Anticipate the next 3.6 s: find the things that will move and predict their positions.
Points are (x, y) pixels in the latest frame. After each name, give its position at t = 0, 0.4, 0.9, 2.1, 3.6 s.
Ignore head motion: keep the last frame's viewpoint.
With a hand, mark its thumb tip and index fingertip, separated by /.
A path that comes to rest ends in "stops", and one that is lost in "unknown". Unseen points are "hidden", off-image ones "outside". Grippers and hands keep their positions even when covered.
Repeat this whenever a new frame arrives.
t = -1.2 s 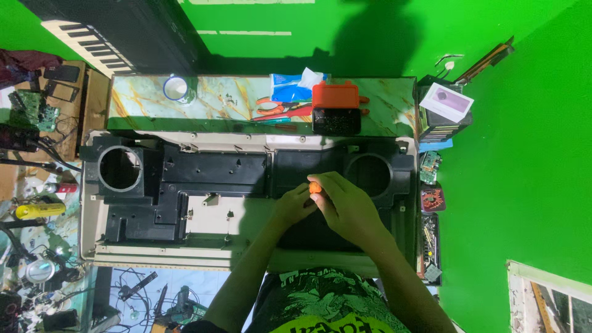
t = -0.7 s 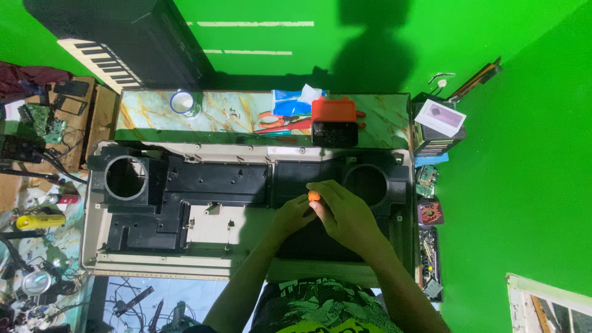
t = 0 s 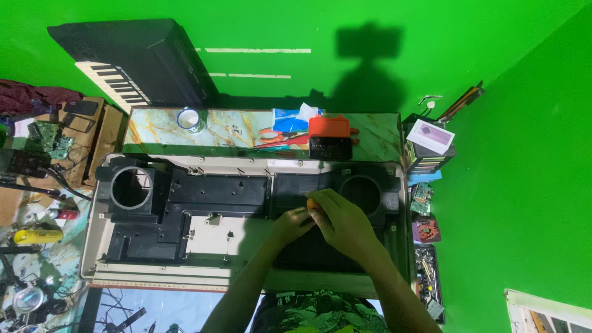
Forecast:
orange-handled screwdriver: (312, 203) (309, 206) (311, 227) (317, 239) (319, 239)
left hand: (316, 223)/(317, 213) (312, 224)/(312, 216) (308, 233)/(307, 224) (303, 237)/(301, 230) (316, 210)/(316, 202)
right hand: (312, 213)/(311, 196) (308, 213)/(305, 197) (306, 232)/(301, 219) (310, 243)/(309, 233) (318, 210)/(321, 206)

